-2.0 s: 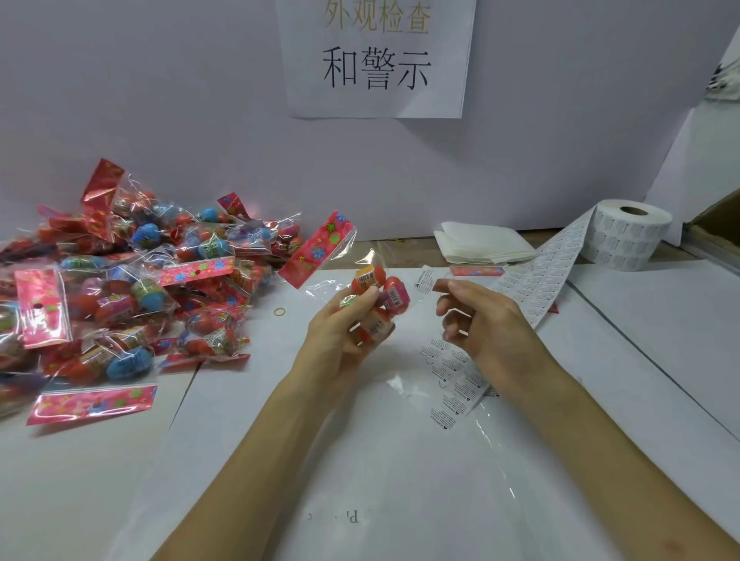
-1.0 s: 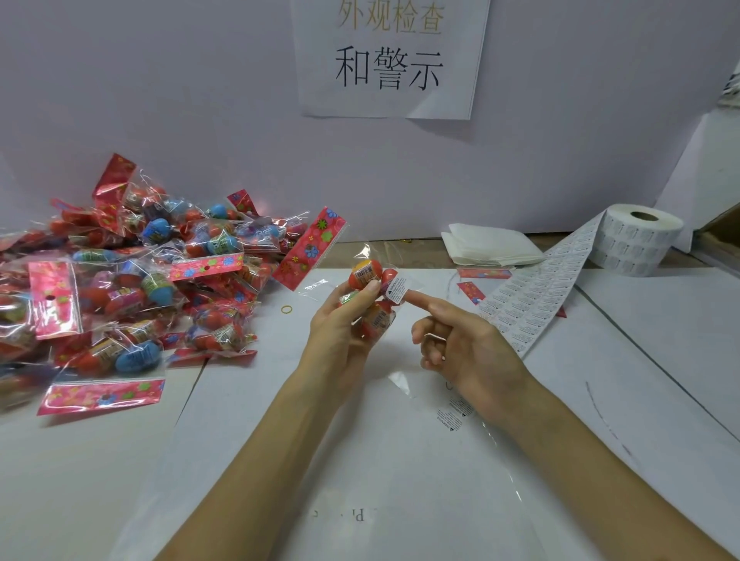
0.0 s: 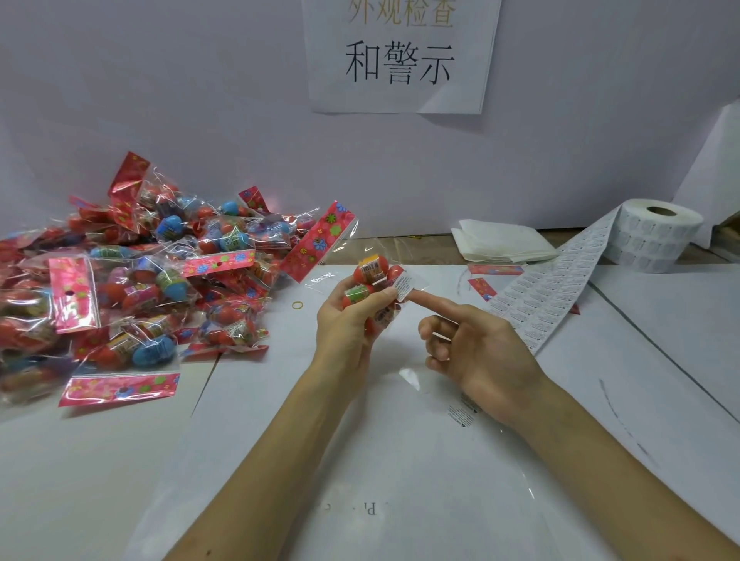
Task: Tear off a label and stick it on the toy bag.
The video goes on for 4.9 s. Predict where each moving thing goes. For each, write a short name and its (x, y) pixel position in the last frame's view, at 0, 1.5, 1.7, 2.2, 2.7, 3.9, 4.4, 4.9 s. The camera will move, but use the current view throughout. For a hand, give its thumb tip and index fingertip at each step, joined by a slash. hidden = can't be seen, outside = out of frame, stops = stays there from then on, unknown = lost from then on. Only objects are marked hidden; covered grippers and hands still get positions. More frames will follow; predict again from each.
clear bag of toy eggs with red header: (358, 280) (401, 289) (398, 288) (393, 288) (405, 290) (399, 289) (404, 289) (400, 284)
small white label: (402, 287) (441, 312) (440, 309) (433, 306) (442, 315) stops
left hand: (394, 295)/(382, 275) (431, 314)/(422, 288) (429, 311)/(419, 285) (422, 309)/(413, 287) (432, 317)/(422, 290) (427, 312)/(417, 290) (431, 316)/(423, 291) (433, 310)/(422, 284)
right hand: (439, 304)/(402, 295) (448, 296)/(444, 310) (445, 296)/(439, 303) (420, 318)/(434, 297) (445, 299)/(449, 312) (422, 324)/(435, 306) (443, 300)/(447, 312) (441, 296)/(435, 294)

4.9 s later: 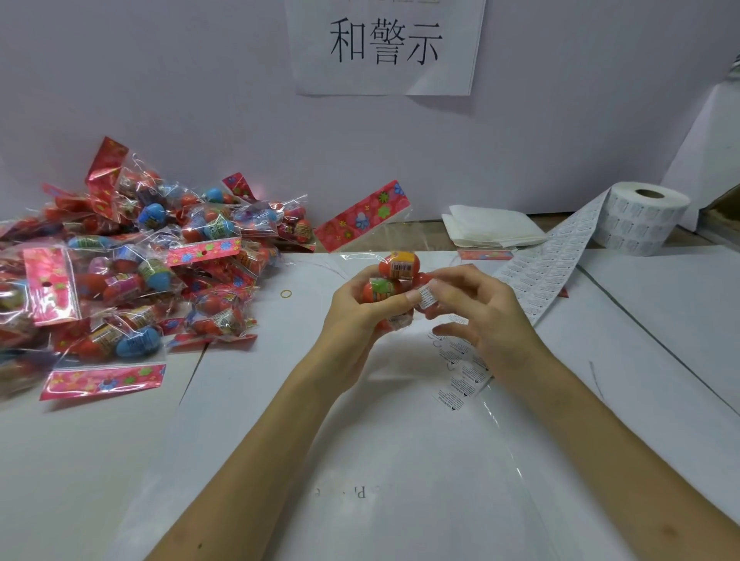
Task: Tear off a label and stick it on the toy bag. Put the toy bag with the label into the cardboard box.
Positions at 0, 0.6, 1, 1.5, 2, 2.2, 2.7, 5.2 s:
clear bag of toy eggs with red header: (388, 270) (394, 266) (393, 270) (395, 274) (390, 279) (400, 290) (424, 311) hidden
small white label: (425, 297) (430, 296) (426, 301) (432, 293) (421, 302) (428, 325) (444, 348) hidden
left hand: (422, 295)/(411, 269) (419, 302)/(412, 274) (412, 309)/(411, 273) (421, 290)/(411, 279) (391, 259)/(403, 273) (401, 276)/(412, 286) (431, 293)/(434, 303) unknown
right hand: (429, 280)/(424, 279) (428, 283)/(421, 281) (428, 284)/(423, 287) (439, 277)/(420, 294) (430, 295)/(420, 285) (439, 276)/(432, 265) (435, 299)/(431, 296) unknown

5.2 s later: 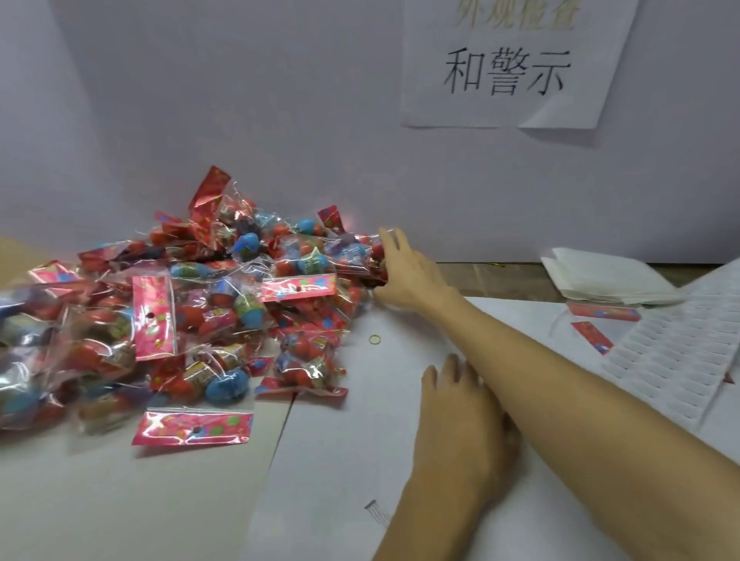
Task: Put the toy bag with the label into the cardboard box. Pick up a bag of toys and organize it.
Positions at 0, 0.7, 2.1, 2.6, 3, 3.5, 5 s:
clear bag of toy eggs with red header: hidden hidden (627, 420) (578, 414) (586, 426) (573, 422) (537, 385)

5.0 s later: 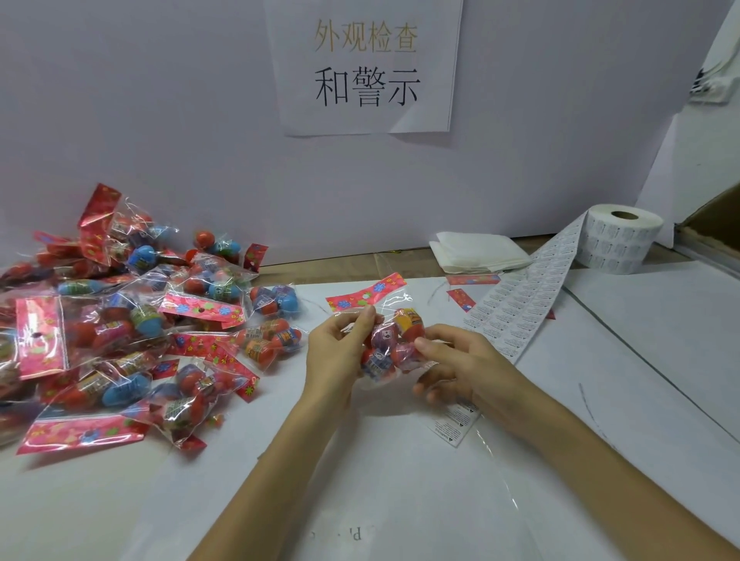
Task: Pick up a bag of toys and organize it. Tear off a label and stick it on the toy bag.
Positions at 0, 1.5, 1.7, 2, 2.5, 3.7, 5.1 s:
clear bag of toy eggs with red header: (386, 335) (405, 314) (401, 320) (409, 324) (416, 323) (351, 329) (351, 329)
left hand: (372, 305)/(380, 315) (422, 329)/(414, 310) (403, 329)/(401, 315) (409, 334)/(410, 317) (405, 327)/(395, 315) (354, 330)/(311, 287) (418, 339)/(429, 358)
right hand: (412, 339)/(402, 344) (426, 343)/(421, 340) (446, 317)/(449, 301) (437, 320)/(428, 324) (437, 318)/(437, 330) (439, 424)/(420, 345) (419, 354)/(425, 331)

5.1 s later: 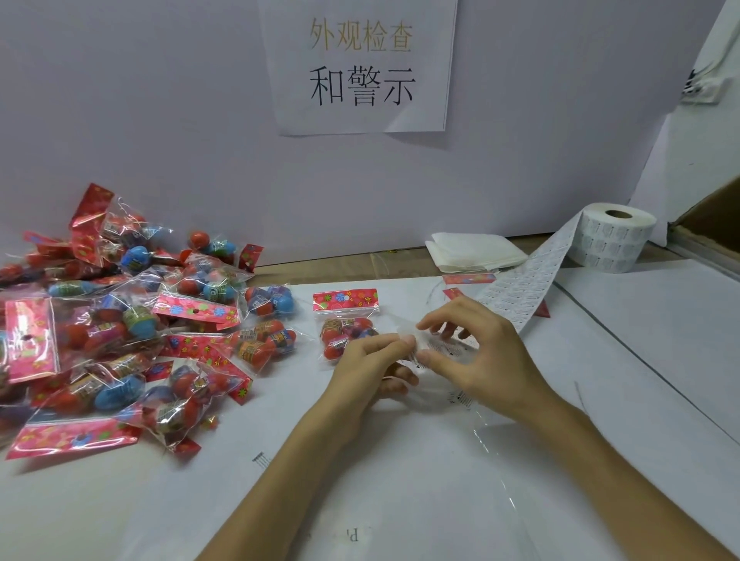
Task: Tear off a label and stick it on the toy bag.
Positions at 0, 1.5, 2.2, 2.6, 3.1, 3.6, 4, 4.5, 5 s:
clear bag of toy eggs with red header: (347, 329) (347, 329) (347, 329) (347, 329) (347, 329) (347, 329) (361, 334) (356, 305) (355, 305)
small white label: hidden (422, 358) (422, 332) (421, 333) (421, 333) (429, 304) (415, 328) (423, 308) (401, 303)
left hand: (415, 339)/(426, 357) (409, 337)/(414, 359) (415, 331)/(425, 339) (414, 334)/(425, 335) (410, 335)/(423, 333) (329, 307)/(319, 306) (360, 325)/(328, 313) (358, 323)/(324, 302) (374, 315)/(372, 297)
right hand: (416, 354)/(422, 331) (433, 350)/(430, 354) (457, 296)/(431, 323) (427, 332)/(429, 328) (428, 331)/(428, 330) (435, 324)/(434, 310) (423, 341)/(420, 330) (439, 325)/(428, 312) (436, 320)/(401, 312)

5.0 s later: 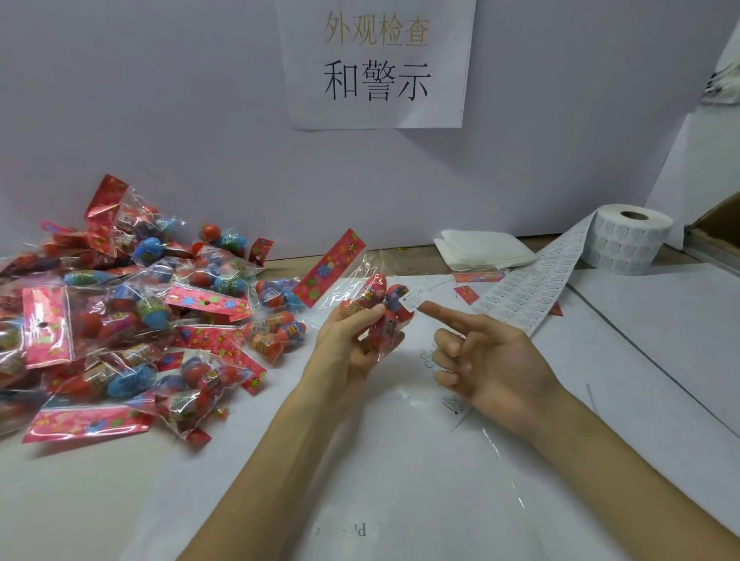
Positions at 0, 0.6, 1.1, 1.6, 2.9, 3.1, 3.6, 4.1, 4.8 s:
clear bag of toy eggs with red header: (367, 301) (368, 301) (364, 299) (361, 298) (391, 303) (396, 304) (393, 306) (392, 306) (393, 313)
small white label: (413, 300) (407, 305) (407, 304) (403, 307) (432, 329) (433, 332) (432, 328) stops
left hand: (384, 311)/(382, 294) (385, 307)/(377, 291) (397, 308)/(377, 291) (391, 307)/(371, 293) (420, 327)/(395, 304) (430, 330)/(401, 305) (419, 328)/(404, 301) (421, 327)/(401, 304) (414, 328)/(406, 312)
right hand: (448, 318)/(412, 309) (444, 322)/(406, 313) (445, 323)/(406, 314) (441, 324)/(403, 316) (420, 330)/(431, 310) (423, 327)/(433, 312) (439, 317)/(432, 318) (421, 335)/(434, 315) (427, 335)/(433, 329)

